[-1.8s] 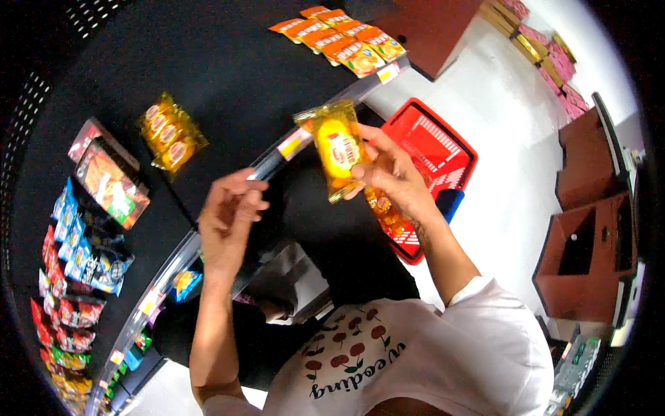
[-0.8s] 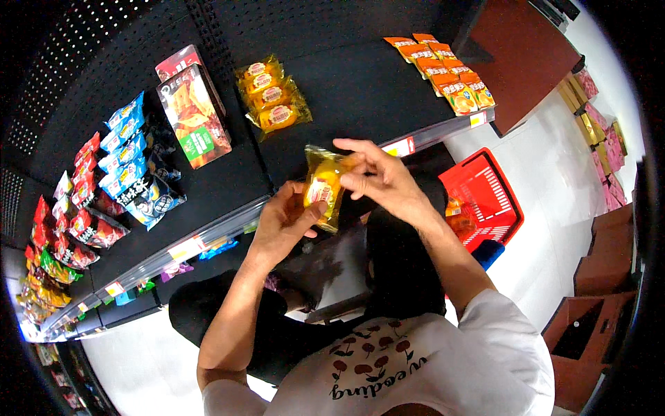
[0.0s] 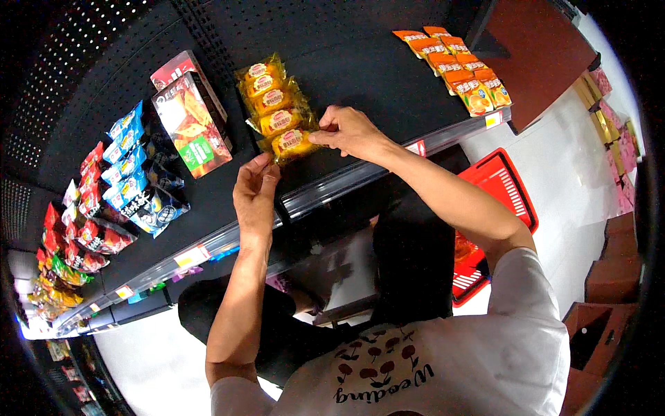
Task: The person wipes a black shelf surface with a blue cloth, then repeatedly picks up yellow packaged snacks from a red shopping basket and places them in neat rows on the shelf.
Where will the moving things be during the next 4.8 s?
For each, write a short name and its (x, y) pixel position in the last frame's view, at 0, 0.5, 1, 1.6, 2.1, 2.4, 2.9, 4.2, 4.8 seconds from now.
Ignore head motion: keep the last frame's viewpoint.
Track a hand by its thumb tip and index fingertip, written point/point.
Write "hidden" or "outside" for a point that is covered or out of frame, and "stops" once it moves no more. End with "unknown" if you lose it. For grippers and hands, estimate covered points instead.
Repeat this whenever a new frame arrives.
yellow packaged bread snack: hidden hidden hidden hidden hidden (452, 240) (460, 190) (301, 161) (303, 165)
left hand: (272, 169)/(269, 158) (273, 164)/(268, 153) (275, 172)/(263, 155) (304, 177)/(303, 160) (327, 180)/(327, 165) (333, 185)/(334, 171) (364, 207)/(357, 183) (277, 175)/(269, 165) (277, 177)/(268, 171)
right hand: (313, 139)/(326, 131) (309, 138)/(322, 130) (359, 103)/(358, 103) (431, 245)/(433, 238) (421, 250)/(422, 242) (469, 236)/(462, 224) (481, 199)/(462, 170) (328, 149)/(335, 140) (330, 153)/(337, 144)

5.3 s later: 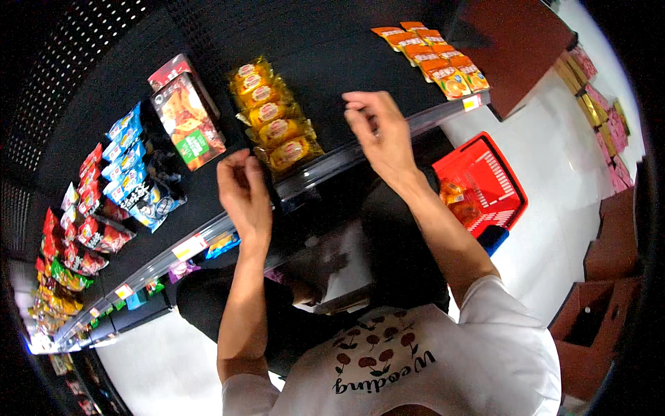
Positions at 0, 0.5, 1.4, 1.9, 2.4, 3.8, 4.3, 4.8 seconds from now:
red shopping basket: (481, 192) (469, 204) (493, 189) (497, 189) (491, 186) (504, 180) (504, 178) (509, 175)
left hand: (254, 163)/(247, 159) (236, 321)/(224, 339) outside (374, 265)/(373, 260) (346, 297)/(344, 296) (393, 267)/(390, 264) (377, 267)/(374, 265) (397, 258)/(395, 255)
right hand: (356, 118)/(354, 102) (421, 239)/(422, 234) (462, 213)/(469, 213) (463, 215)/(468, 216) (469, 237)/(473, 229) (460, 220)/(461, 213) (471, 233)/(465, 231) (455, 223)/(454, 213)

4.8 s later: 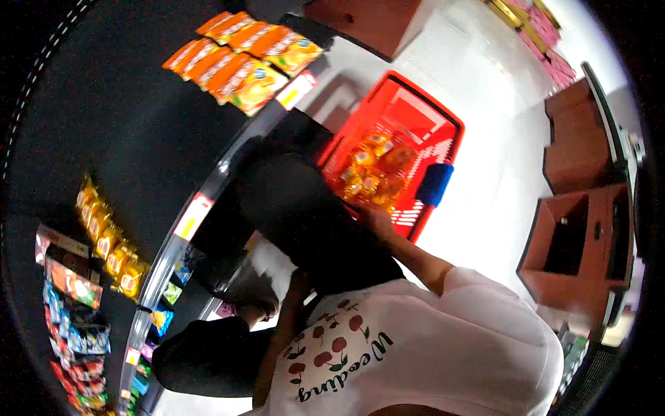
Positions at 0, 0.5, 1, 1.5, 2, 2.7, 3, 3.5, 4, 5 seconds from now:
yellow packaged bread snack: hidden hidden hidden (379, 158) (357, 139) (206, 216) (189, 221) (157, 180) (123, 144) (112, 145)
left hand: (311, 273)/(310, 268) (245, 252)/(244, 240) (235, 228)/(237, 219) (232, 219)/(234, 209) (272, 201)/(264, 174) (182, 219)/(184, 209) (201, 229)/(172, 205) (139, 200)/(132, 188) (119, 165)/(115, 160) (118, 156)/(109, 157)
right hand: (358, 218)/(354, 204) (352, 221)/(352, 209) (353, 174)/(363, 148) (381, 158)/(376, 151) (385, 141)/(350, 117) (233, 231)/(223, 194) (215, 229)/(206, 195) (161, 141)/(164, 143) (137, 121)/(142, 114) (125, 134)/(122, 128)

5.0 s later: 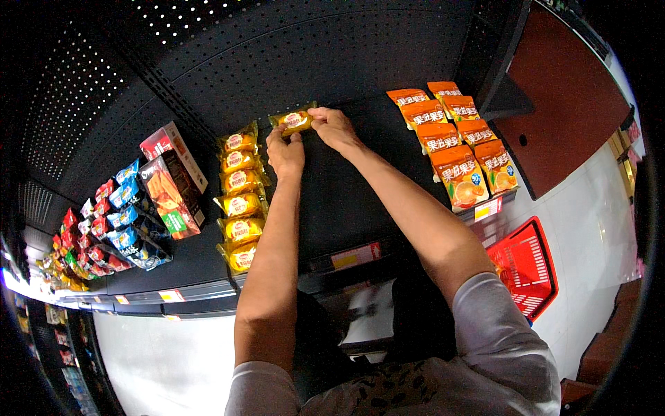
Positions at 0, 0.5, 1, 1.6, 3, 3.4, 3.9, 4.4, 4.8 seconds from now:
yellow packaged bread snack: hidden hidden hidden hidden (503, 281) (447, 305) (403, 296) (336, 191) (305, 140)
left hand: (294, 134)/(281, 126) (304, 133)/(290, 122) (330, 152)/(331, 142) (356, 195)/(359, 184) (421, 282)/(425, 272) (419, 304)/(417, 274) (371, 298)/(366, 264) (308, 201)/(299, 197) (293, 153)/(279, 148)
right hand: (314, 121)/(312, 113) (322, 117)/(319, 105) (457, 169)/(443, 157) (454, 283)/(463, 273) (515, 293)/(517, 282) (457, 324)/(464, 313) (429, 305)/(437, 279) (366, 191)/(375, 184) (326, 142)/(327, 135)

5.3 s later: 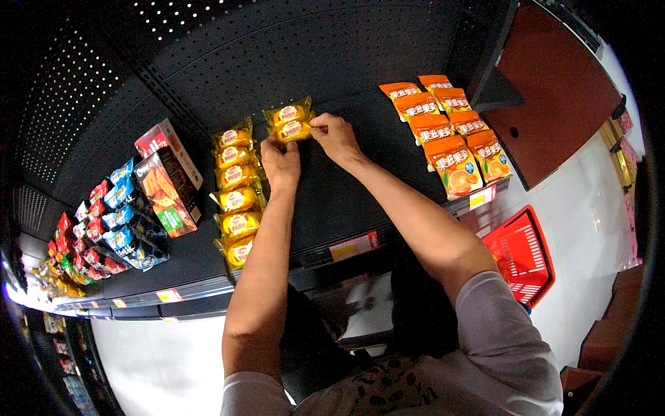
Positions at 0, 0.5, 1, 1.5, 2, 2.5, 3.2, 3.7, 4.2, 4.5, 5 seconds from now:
yellow packaged bread snack: hidden hidden hidden hidden (442, 271) (466, 276) (462, 291) (402, 297) (363, 276) (337, 211) (305, 155)
left hand: (289, 143)/(273, 139) (290, 142)/(267, 132) (340, 177)/(341, 161) (375, 226)/(378, 220) (372, 259)/(375, 253) (377, 267)/(380, 258) (440, 298)/(432, 269) (380, 283)/(378, 270) (364, 288)/(355, 256) (313, 228)/(297, 205) (291, 169)/(286, 163)
right hand: (311, 131)/(313, 124) (316, 128)/(317, 121) (463, 188)/(446, 182) (448, 279)/(454, 269) (437, 281)/(449, 265) (470, 275)/(471, 273) (495, 283)/(470, 273) (416, 314)/(420, 289) (395, 256)/(394, 236) (369, 194)/(370, 191) (332, 150)/(335, 147)

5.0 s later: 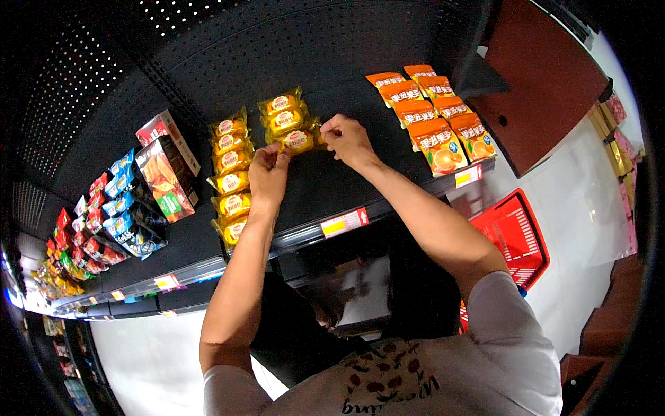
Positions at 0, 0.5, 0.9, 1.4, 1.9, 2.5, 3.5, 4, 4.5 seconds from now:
yellow packaged bread snack: hidden hidden hidden hidden hidden (438, 263) (375, 255) (345, 253) (332, 221)
left hand: (284, 153)/(280, 149) (289, 148)/(276, 147) (290, 148)/(278, 143) (302, 159)/(295, 144) (350, 192)/(352, 184) (367, 205)/(369, 199) (359, 251)/(357, 237) (317, 251)/(331, 243) (300, 227)/(291, 215)
right hand: (323, 136)/(325, 133) (316, 134)/(317, 131) (314, 133)/(314, 129) (357, 125)/(348, 122) (464, 260)/(465, 258) (436, 272)/(437, 259) (375, 275)/(387, 227) (375, 255)/(376, 228) (365, 206)/(376, 195)

